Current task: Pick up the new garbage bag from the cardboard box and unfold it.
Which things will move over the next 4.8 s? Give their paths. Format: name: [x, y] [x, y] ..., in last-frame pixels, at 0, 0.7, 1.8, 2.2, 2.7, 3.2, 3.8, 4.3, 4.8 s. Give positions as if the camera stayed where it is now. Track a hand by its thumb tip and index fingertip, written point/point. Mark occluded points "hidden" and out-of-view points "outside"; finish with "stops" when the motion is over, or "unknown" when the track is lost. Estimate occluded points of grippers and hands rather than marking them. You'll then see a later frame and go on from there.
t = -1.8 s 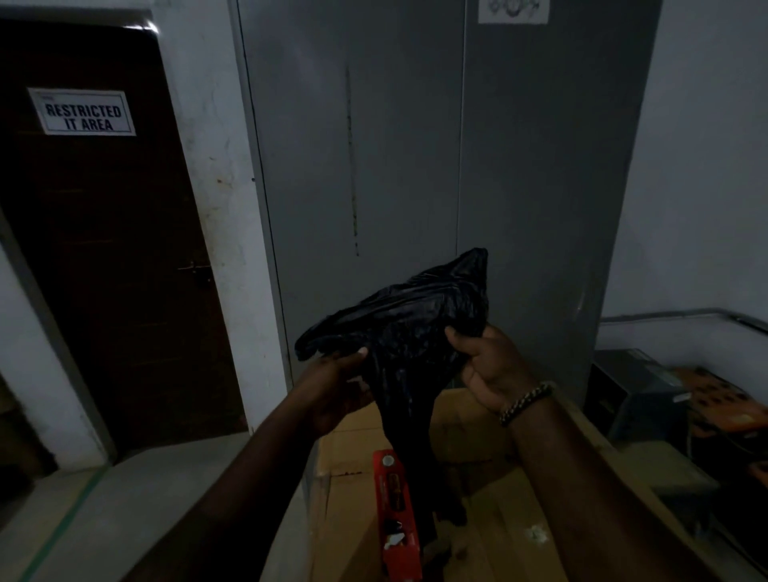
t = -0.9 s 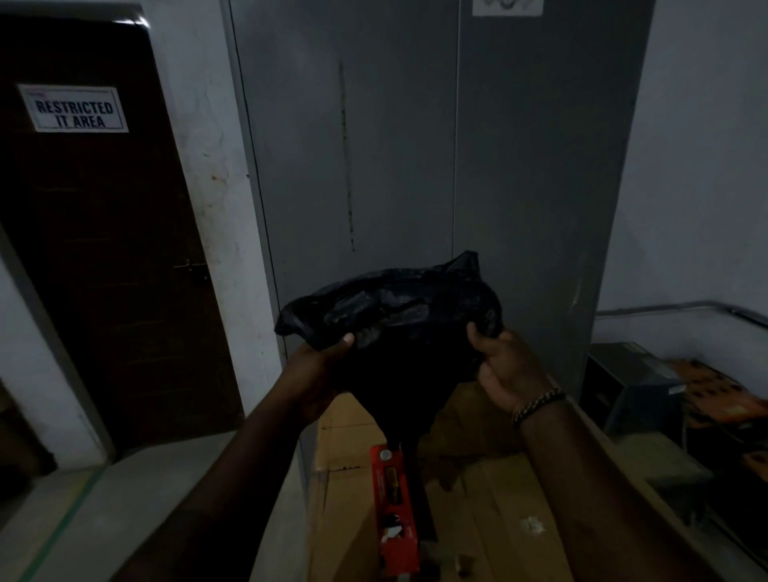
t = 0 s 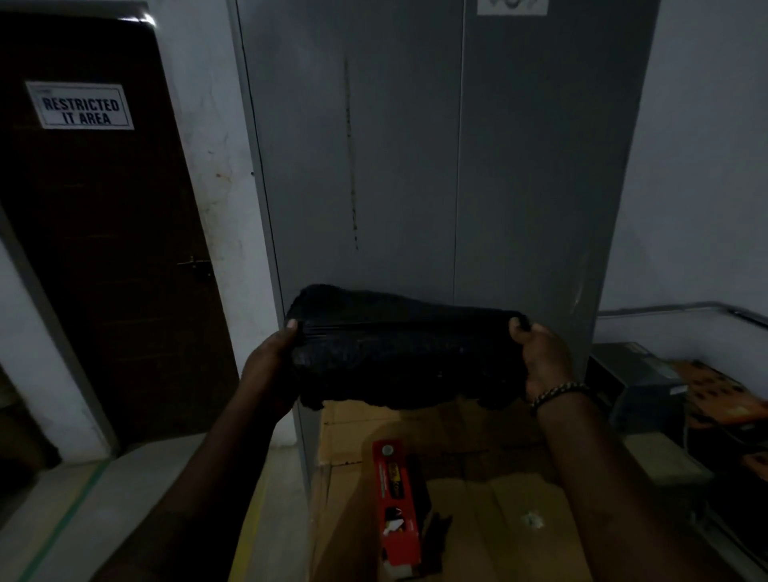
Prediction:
black garbage bag: [406, 352] [396, 337] [348, 349] [305, 363] [241, 398] [231, 395] [239, 443] [163, 475] [106, 457]
left hand: [301, 320]/[314, 329] [268, 336]/[273, 352] [221, 348]/[230, 339] [164, 370]/[178, 370] [68, 401]/[113, 394] [207, 446]/[233, 439] [211, 464]/[229, 454] [164, 475]/[184, 496] outside/[42, 453]
right hand: [507, 318]/[502, 322] [516, 326]/[514, 330] [473, 355]/[480, 341] [405, 394]/[423, 374] [412, 381]/[409, 387] [321, 446]/[311, 454] [289, 488]/[286, 481] [182, 495]/[203, 508] [227, 449]/[216, 446]

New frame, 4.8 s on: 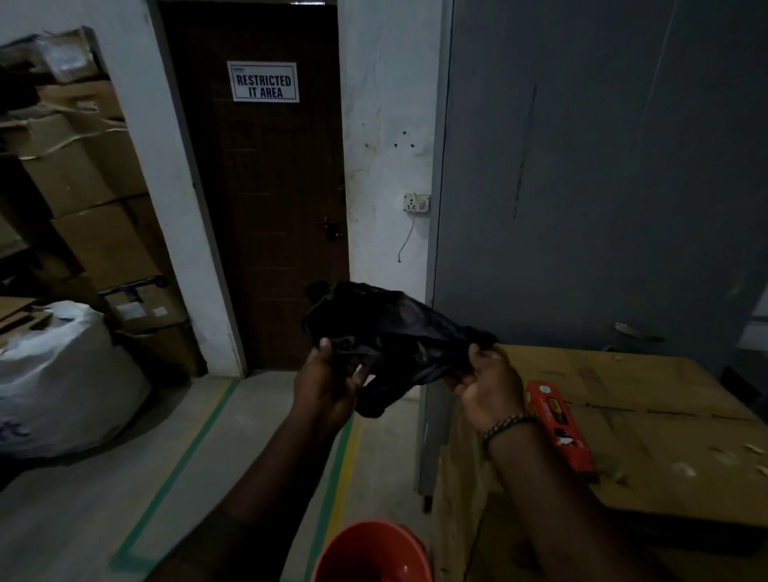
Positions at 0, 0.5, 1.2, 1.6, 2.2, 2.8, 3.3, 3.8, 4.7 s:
black garbage bag: [390, 340] [357, 360] [357, 409] [350, 393] [349, 424] [359, 392] [380, 432] [384, 408] [350, 434]
left hand: [332, 340]/[345, 331] [263, 336]/[291, 340] [297, 386]/[306, 366] [235, 388]/[236, 382] [288, 402]/[299, 396] [285, 352]/[297, 362] [356, 371]/[365, 369] [306, 358]/[326, 363] [254, 400]/[278, 407]
right hand: [467, 349]/[459, 346] [472, 379]/[471, 365] [418, 421]/[432, 402] [488, 415]/[513, 419] [456, 388]/[443, 384] [442, 419]/[437, 390] [432, 441]/[425, 432] [496, 396]/[478, 399] [435, 422]/[426, 435]

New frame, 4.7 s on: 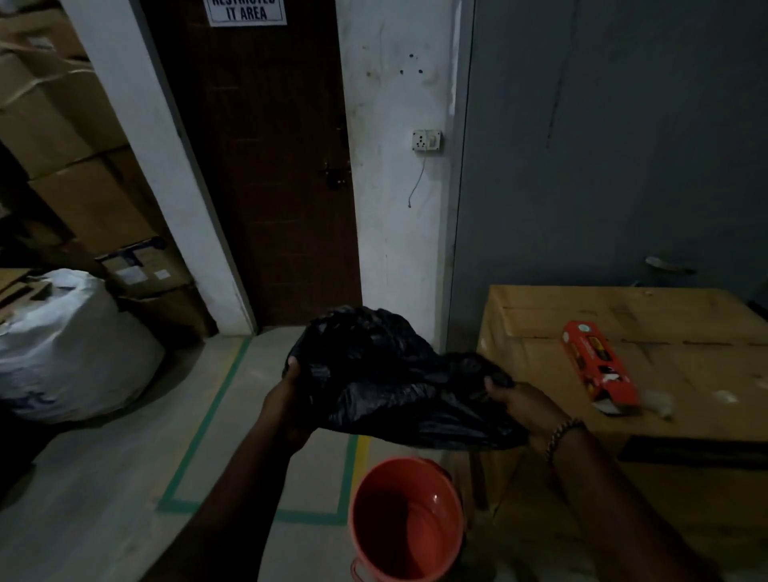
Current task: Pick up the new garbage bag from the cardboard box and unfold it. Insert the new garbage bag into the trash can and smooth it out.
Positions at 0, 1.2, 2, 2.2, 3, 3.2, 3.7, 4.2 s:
black garbage bag: [396, 384] [462, 412] [431, 434] [423, 462] [403, 526] [404, 525] [391, 496] [390, 486]
red plastic trash can: [407, 520] [407, 520] [407, 520] [407, 520] [407, 520] [407, 520] [390, 563] [393, 562]
left hand: [294, 356]/[316, 361] [325, 410]/[362, 413] [358, 444]/[382, 465] [358, 466]/[374, 483] [363, 540]/[361, 535] [364, 538]/[357, 535] [350, 509]/[350, 503] [374, 503]/[366, 490]
right hand: [488, 367]/[473, 380] [582, 392]/[549, 387] [501, 435]/[477, 429] [486, 459]/[465, 451] unknown

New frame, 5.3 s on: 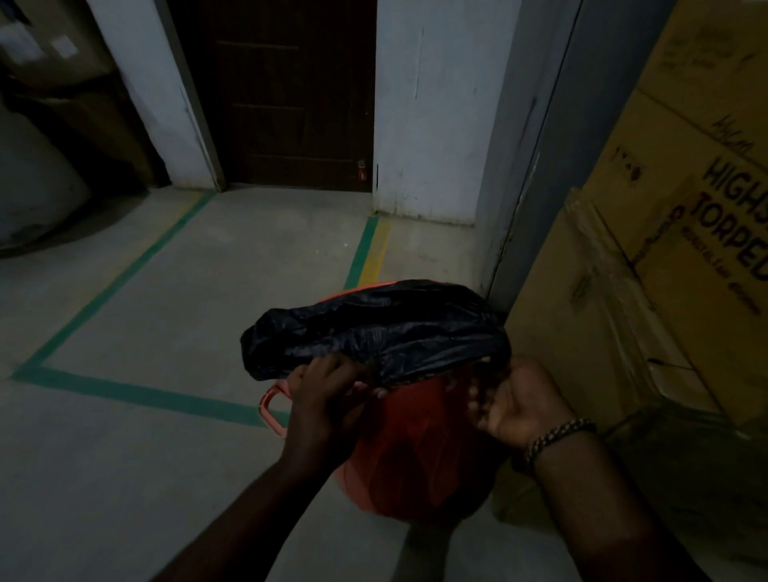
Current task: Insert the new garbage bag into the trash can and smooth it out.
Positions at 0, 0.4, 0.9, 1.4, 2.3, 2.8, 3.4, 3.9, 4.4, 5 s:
black garbage bag: [382, 334] [388, 336] [392, 335] [403, 335] [414, 341] [401, 343] [397, 339] [399, 336] [412, 336] [419, 341]
red plastic trash can: [414, 438] hidden hidden [428, 500] [428, 544] [391, 558] [381, 532] [380, 519] [409, 477] [378, 510]
left hand: [381, 390]/[371, 388] [375, 396]/[364, 394] [389, 405]/[385, 394] [381, 377]/[372, 416] [390, 408]/[387, 398] [352, 393]/[362, 408] [338, 372]/[343, 362] [355, 376]/[356, 363] [369, 376]/[372, 366] [386, 382]/[392, 374]
right hand: [485, 364]/[475, 368] [539, 347]/[508, 358] [440, 371]/[431, 370] [460, 365]/[453, 364] [454, 376]/[451, 367] [446, 384]/[443, 372] [440, 396]/[452, 382] [470, 379]/[458, 366] [522, 354]/[498, 360] [460, 373]/[433, 378]

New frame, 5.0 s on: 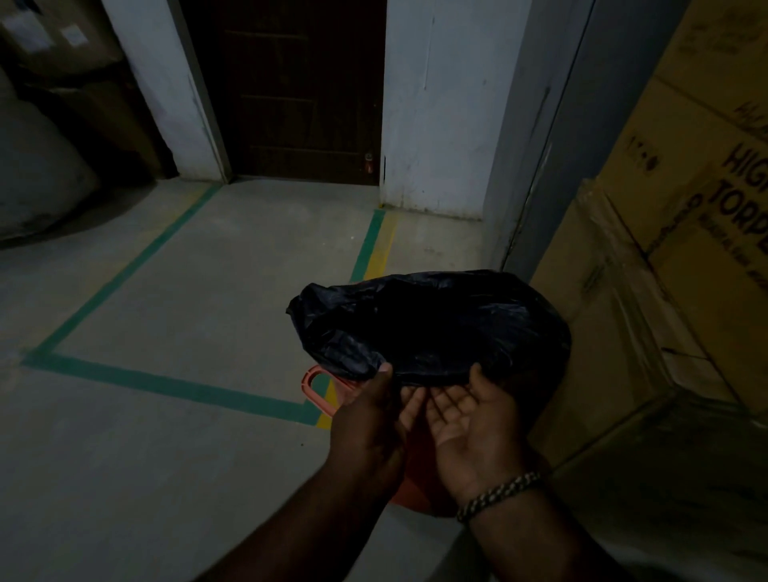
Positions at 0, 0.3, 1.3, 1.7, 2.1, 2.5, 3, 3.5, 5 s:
black garbage bag: [430, 329] [436, 329] [431, 330] [433, 332] [437, 337] [432, 339] [406, 321] [416, 313] [434, 319]
red plastic trash can: [420, 456] [431, 454] [434, 438] [436, 442] [439, 447] [431, 450] [417, 443] [403, 445] [430, 425]
left hand: [396, 369]/[402, 362] [379, 370]/[407, 380] [333, 356]/[343, 355] [323, 370]/[330, 362] [330, 377]/[339, 364] [333, 356]/[333, 361] [336, 353]/[341, 347] [375, 357]/[390, 343] [372, 352]/[376, 370]
right hand: [470, 361]/[443, 366] [479, 373]/[477, 363] [516, 358]/[506, 356] [527, 359]/[520, 358] [525, 363]/[518, 356] [525, 365]/[515, 355] [503, 383]/[496, 371] [419, 395]/[396, 382] [479, 355]/[479, 351]

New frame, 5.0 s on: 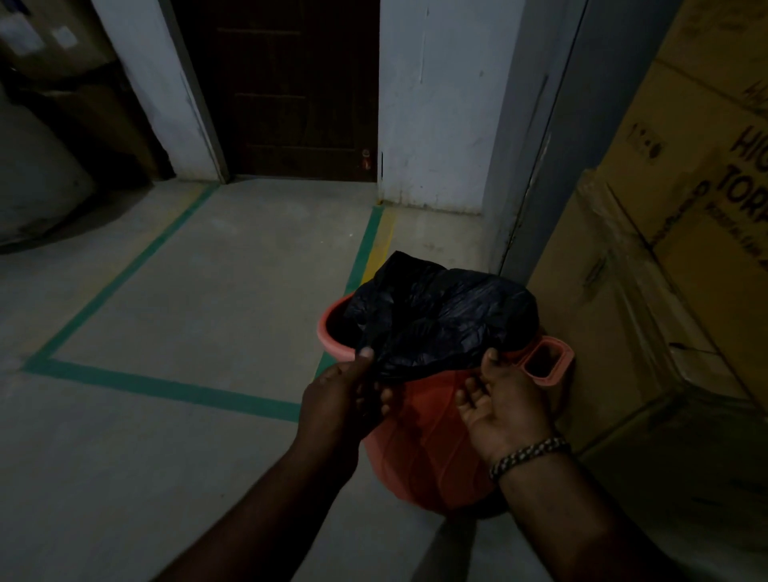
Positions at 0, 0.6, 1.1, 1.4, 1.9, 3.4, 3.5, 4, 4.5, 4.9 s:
black garbage bag: [432, 317] [428, 320] [423, 324] [425, 329] [427, 332] [422, 328] [425, 328] [427, 326] stops
red plastic trash can: [430, 426] [429, 426] [428, 430] [431, 436] [433, 439] [415, 444] [413, 444] [423, 431] [433, 434] [432, 435]
left hand: [370, 352]/[374, 371] [322, 376]/[321, 339] [325, 371]/[303, 356] [317, 378]/[306, 377] [324, 354]/[335, 350] [349, 354]/[369, 340] [349, 355]/[370, 341] [342, 365]/[354, 352] [348, 371]/[342, 380] [333, 380]/[341, 378]
right hand: [479, 353]/[479, 348] [485, 360]/[486, 352] [488, 365]/[487, 363] [491, 371]/[490, 374] [495, 363]/[488, 363] [465, 362]/[449, 354] [462, 360]/[446, 356] [486, 350]/[481, 346] [502, 352]/[501, 342] [503, 350]/[502, 339]

